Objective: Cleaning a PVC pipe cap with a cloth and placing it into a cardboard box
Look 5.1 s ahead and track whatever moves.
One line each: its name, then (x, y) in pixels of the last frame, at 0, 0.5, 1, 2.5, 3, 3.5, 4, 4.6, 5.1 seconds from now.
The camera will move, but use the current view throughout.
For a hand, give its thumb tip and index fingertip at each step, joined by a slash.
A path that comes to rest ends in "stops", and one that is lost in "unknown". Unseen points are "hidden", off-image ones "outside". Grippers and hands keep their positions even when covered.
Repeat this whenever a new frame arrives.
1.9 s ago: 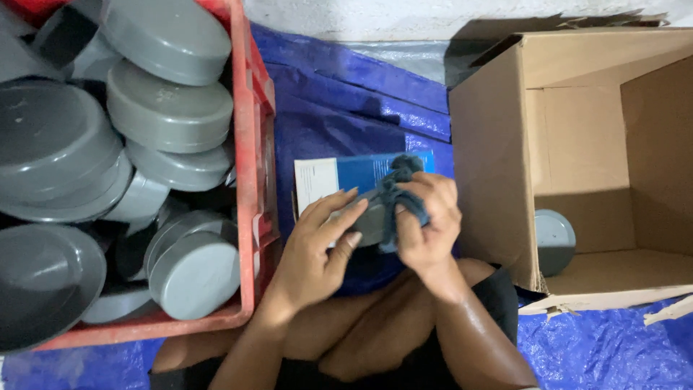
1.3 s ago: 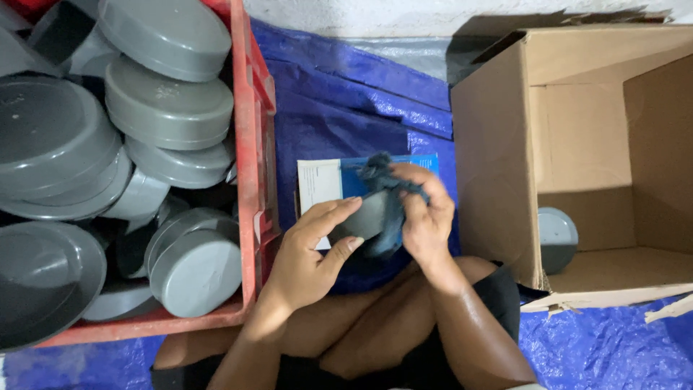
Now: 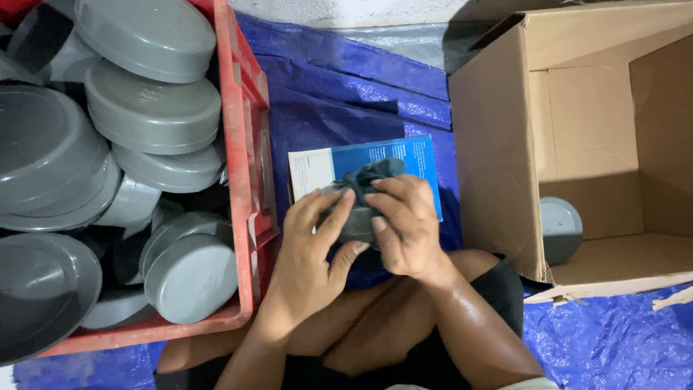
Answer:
grey PVC pipe cap: (358, 214) (361, 210) (356, 210) (355, 214) (364, 206) (352, 212) (363, 203) (351, 197) (364, 200)
dark blue cloth: (376, 180) (377, 175) (375, 175) (375, 183) (385, 181) (365, 175) (378, 165) (374, 159) (383, 157)
left hand: (366, 241)/(353, 192) (359, 243)/(352, 197) (363, 233)/(349, 202) (362, 231)/(345, 191) (353, 223)/(349, 187) (355, 227)/(361, 215) (355, 225)/(361, 199) (342, 214)/(341, 184) (359, 233)/(355, 191)
right hand: (377, 218)/(368, 196) (389, 210)/(379, 189) (399, 203)/(379, 187) (382, 197)/(379, 185) (407, 176)/(397, 172) (381, 204)/(366, 188) (389, 205)/(376, 177) (388, 195)/(375, 169) (392, 192)/(382, 162)

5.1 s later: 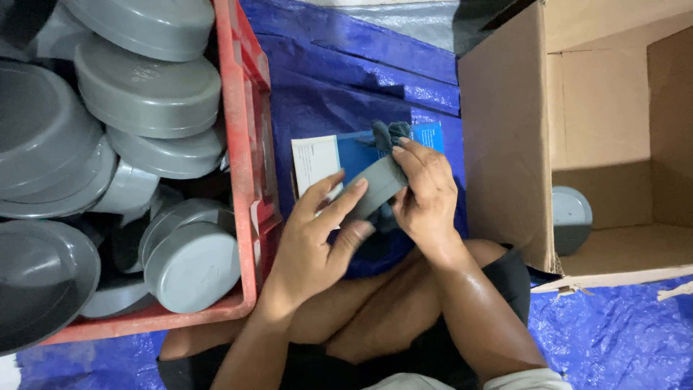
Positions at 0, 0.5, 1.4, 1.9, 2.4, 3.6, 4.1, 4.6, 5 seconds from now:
grey PVC pipe cap: (374, 188) (376, 168) (364, 183) (370, 180) (374, 191) (374, 188) (376, 191) (362, 182) (364, 182)
dark blue cloth: (393, 143) (390, 204) (394, 159) (386, 169) (373, 167) (372, 179) (373, 196) (385, 191) (398, 167)
left hand: (368, 224)/(364, 180) (347, 202)/(341, 167) (341, 190)/(329, 157) (339, 186)/(335, 158) (336, 182)/(341, 163) (337, 184)/(343, 166) (337, 188)/(344, 166) (324, 193)/(333, 169) (359, 232)/(350, 188)
right hand: (403, 181)/(392, 148) (409, 165)/(413, 140) (396, 185)/(410, 161) (359, 219)/(326, 190) (383, 188)/(366, 162) (379, 187)/(376, 174) (390, 217)/(390, 212) (377, 226)/(372, 224) (398, 203)/(385, 195)

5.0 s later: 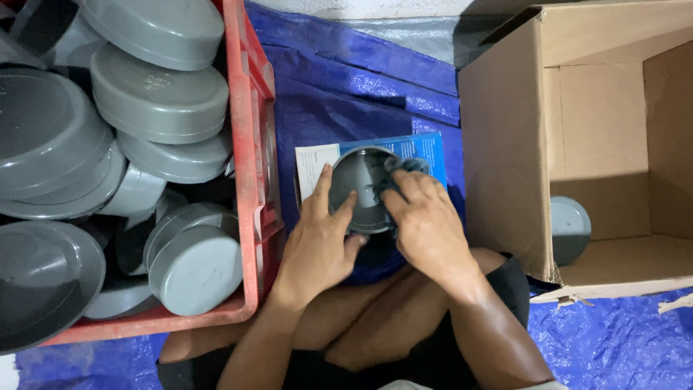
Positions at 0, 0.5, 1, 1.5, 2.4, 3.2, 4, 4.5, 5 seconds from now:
grey PVC pipe cap: (366, 190) (378, 186) (375, 194) (371, 187) (379, 185) (379, 189) (380, 187) (387, 191) (347, 182)
dark blue cloth: (400, 175) (384, 197) (379, 212) (371, 203) (369, 203) (374, 205) (375, 179) (386, 177) (425, 198)
left hand: (360, 238)/(352, 195) (352, 228)/(357, 220) (366, 242)/(353, 236) (356, 242)/(358, 232) (357, 227)/(363, 224) (353, 226)/(358, 225) (365, 229)/(363, 195) (363, 234)/(352, 212) (350, 224)/(331, 217)
right hand: (399, 211)/(386, 202) (395, 224)/(391, 216) (387, 235)/(388, 232) (378, 236)/(375, 231) (381, 233)/(379, 226) (385, 241)/(379, 232) (379, 213)/(377, 170) (366, 224)/(356, 205) (413, 173)/(423, 192)

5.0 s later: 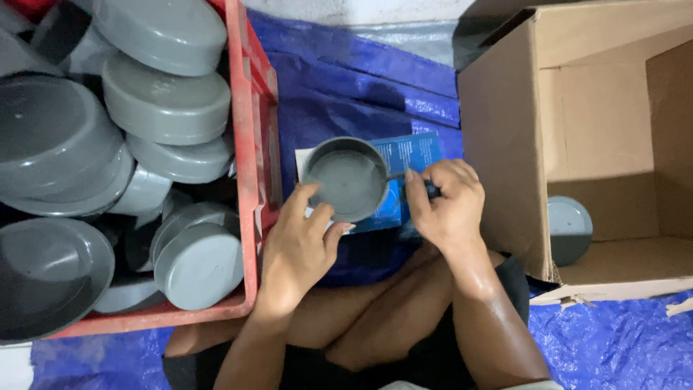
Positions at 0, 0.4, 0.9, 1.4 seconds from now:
grey PVC pipe cap: (345, 180) (341, 176) (352, 184) (358, 189)
dark blue cloth: (421, 195) (397, 189) (411, 193) (410, 186)
left hand: (348, 221)/(329, 214) (346, 215)/(322, 208) (305, 212)/(292, 192) (349, 212)/(305, 170)
right hand: (409, 171)/(419, 189) (400, 174)/(385, 152) (379, 206)/(407, 168) (387, 186)/(402, 154)

